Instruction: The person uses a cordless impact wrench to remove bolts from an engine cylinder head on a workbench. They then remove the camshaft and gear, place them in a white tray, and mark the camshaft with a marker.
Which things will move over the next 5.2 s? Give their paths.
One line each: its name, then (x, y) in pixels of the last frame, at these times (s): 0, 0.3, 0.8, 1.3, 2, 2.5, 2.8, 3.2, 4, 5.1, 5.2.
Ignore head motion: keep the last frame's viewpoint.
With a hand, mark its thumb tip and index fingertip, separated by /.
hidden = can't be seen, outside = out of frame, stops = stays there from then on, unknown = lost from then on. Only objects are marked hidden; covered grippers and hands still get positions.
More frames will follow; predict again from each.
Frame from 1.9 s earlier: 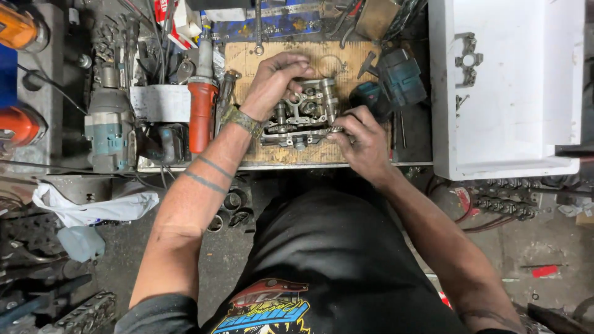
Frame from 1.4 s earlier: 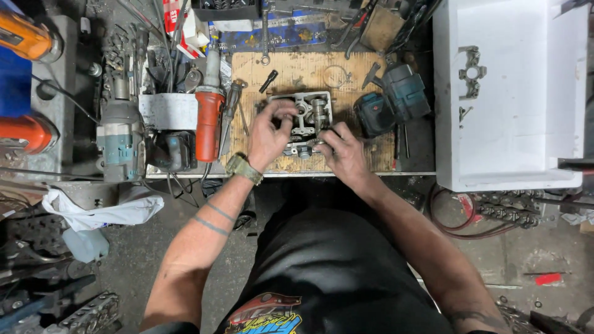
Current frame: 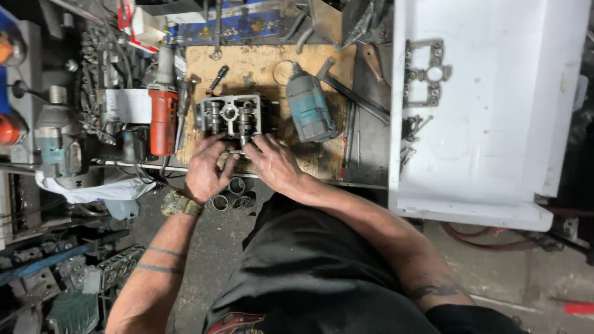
steel camshaft with gear: (245, 126) (259, 128) (269, 130) (267, 138) (246, 148) (239, 154) (251, 147) (262, 145) (253, 148) stops
left hand: (236, 155)/(230, 148) (226, 159)/(221, 146) (234, 152)/(226, 134) (231, 149)/(229, 143) (226, 141)/(235, 127) (217, 156)/(241, 132) (231, 147)/(248, 134) (237, 150)/(249, 139) (262, 140)/(268, 144) stops
right hand: (260, 152)/(250, 148) (267, 157)/(263, 156) (274, 157)/(273, 153) (266, 162)/(272, 149) (253, 175)/(254, 169) (250, 180)/(253, 175) (265, 176)/(273, 169) (281, 176)/(278, 167) (233, 167)/(248, 154) (258, 159)/(259, 158) (258, 157)/(257, 160)

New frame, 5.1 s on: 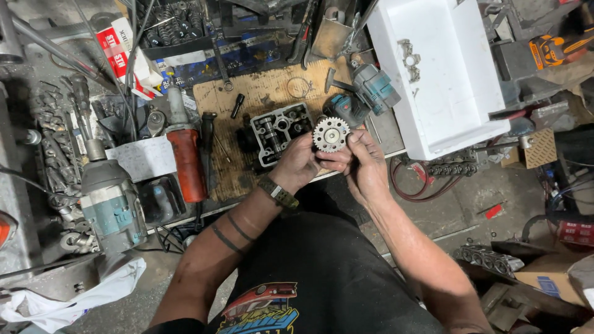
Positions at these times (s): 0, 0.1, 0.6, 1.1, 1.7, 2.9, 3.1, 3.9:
steel camshaft with gear: (330, 135) (331, 133) (338, 130) (349, 134) (476, 91) outside outside (292, 142)
white Sharpie paint marker: hidden hidden hidden hidden hidden hidden outside (371, 186)
left hand: (322, 129)/(331, 131) (323, 130)/(331, 131) (344, 137)/(341, 118) (347, 127)/(353, 118) (481, 83)/(471, 72) outside outside (269, 135)/(295, 117)
right hand: (353, 136)/(348, 137) (359, 131)/(350, 137) (364, 142)/(351, 135) (382, 146)/(358, 139) (522, 90)/(501, 91) outside outside (359, 181)/(344, 168)

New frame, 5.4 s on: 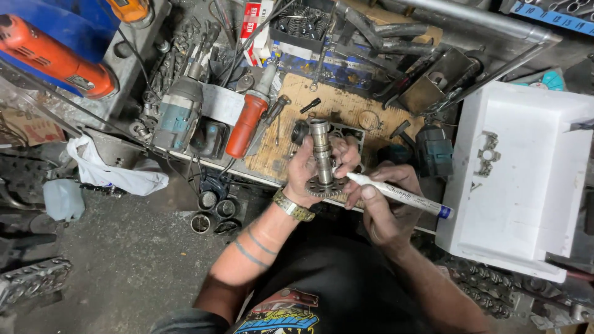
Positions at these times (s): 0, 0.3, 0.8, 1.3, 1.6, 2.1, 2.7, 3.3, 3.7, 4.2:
steel camshaft with gear: (323, 158) (321, 189) (326, 186) (324, 162) (322, 167) (330, 168) stops
white Sharpie paint marker: (399, 195) (393, 215) (390, 207) (386, 181) (383, 191) (382, 199) (382, 197) (385, 198) (383, 198) (380, 198)
left hand: (308, 138)/(344, 146) (312, 192)/(336, 183) (321, 196)/(335, 182) (305, 139)/(336, 144) (303, 143)/(341, 149) (314, 144)/(353, 150) stops
right hand: (367, 189)/(375, 179) (370, 215)/(370, 206) (368, 209)/(369, 198) (359, 178)/(363, 168) (352, 183)/(360, 173) (351, 185)/(360, 176) (354, 181)/(362, 173) (356, 185)/(363, 176) (356, 184)/(363, 176) (353, 186)/(358, 178)

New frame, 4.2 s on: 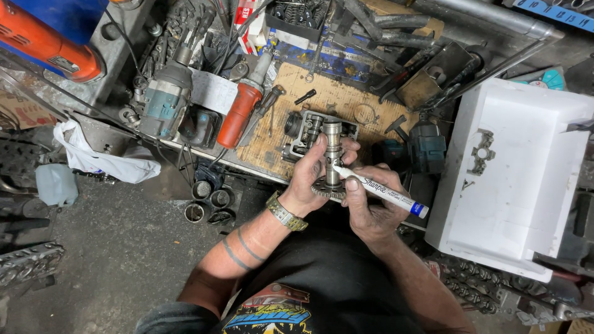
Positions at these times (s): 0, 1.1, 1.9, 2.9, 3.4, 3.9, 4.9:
steel camshaft with gear: (332, 161) (309, 150) (395, 193) (497, 224) (486, 218) (478, 208) (475, 192)
white Sharpie paint marker: (381, 191) (358, 226) (469, 263) outside outside (572, 246) (542, 189)
left hand: (318, 135)/(355, 142) (297, 124)/(324, 135) (416, 172)/(446, 197) (538, 212)/(543, 221) (524, 199)/(528, 231) (504, 190)/(516, 212) (526, 227)/(497, 212)
right hand: (353, 178)/(359, 170) (341, 203)/(350, 200) (441, 239)/(454, 235) outside outside (565, 234)/(544, 244) (543, 195)/(538, 196)

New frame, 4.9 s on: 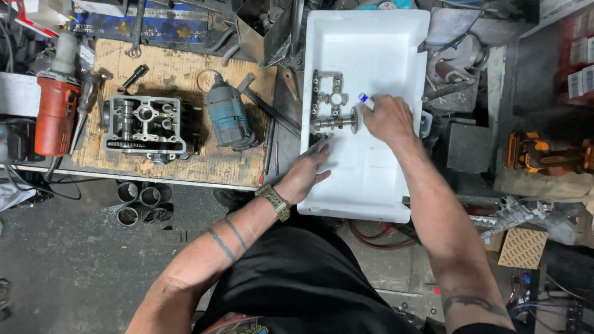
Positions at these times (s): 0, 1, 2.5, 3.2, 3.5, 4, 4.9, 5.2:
steel camshaft with gear: (337, 122) (348, 133) stops
steel camshaft with gear: (127, 125) (127, 125) (92, 153) (71, 166) (38, 132) (12, 118) (45, 127) (27, 131)
white Sharpie paint marker: (368, 101) (372, 137) (116, 149) (108, 157) (132, 178) (50, 224) (24, 168) (51, 169)
left hand: (330, 149)/(322, 139) (233, 178)/(234, 171) (100, 182)/(103, 164) (49, 184)/(89, 192) (27, 161)/(67, 145) outside/(44, 143) (38, 154)/(70, 147) (31, 161)/(49, 154)
right hand: (365, 108)/(371, 110) (349, 130)/(353, 128) (91, 156)/(104, 159) (87, 165)/(89, 172) (151, 155)/(123, 158) (39, 222)/(30, 210) (6, 164)/(15, 151) (27, 159)/(39, 153)

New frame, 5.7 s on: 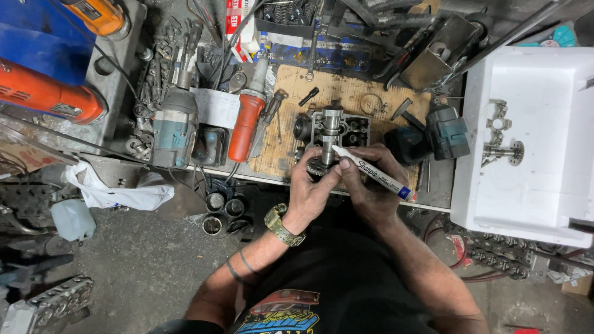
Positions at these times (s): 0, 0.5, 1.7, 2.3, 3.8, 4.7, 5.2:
steel camshaft with gear: (329, 142) (329, 142) (327, 142) (329, 144) (371, 123) outside outside
white Sharpie paint marker: (371, 172) (372, 172) (372, 174) (373, 177) (396, 231) outside outside
left hand: (342, 167)/(337, 158) (343, 168)/(337, 159) (339, 166)/(334, 160) (338, 167)/(334, 164) (351, 124)/(378, 146) outside outside
right hand: (345, 161)/(354, 156) (346, 158)/(355, 156) (344, 160)/(355, 156) (345, 163)/(355, 161) (384, 223)/(393, 215) outside outside

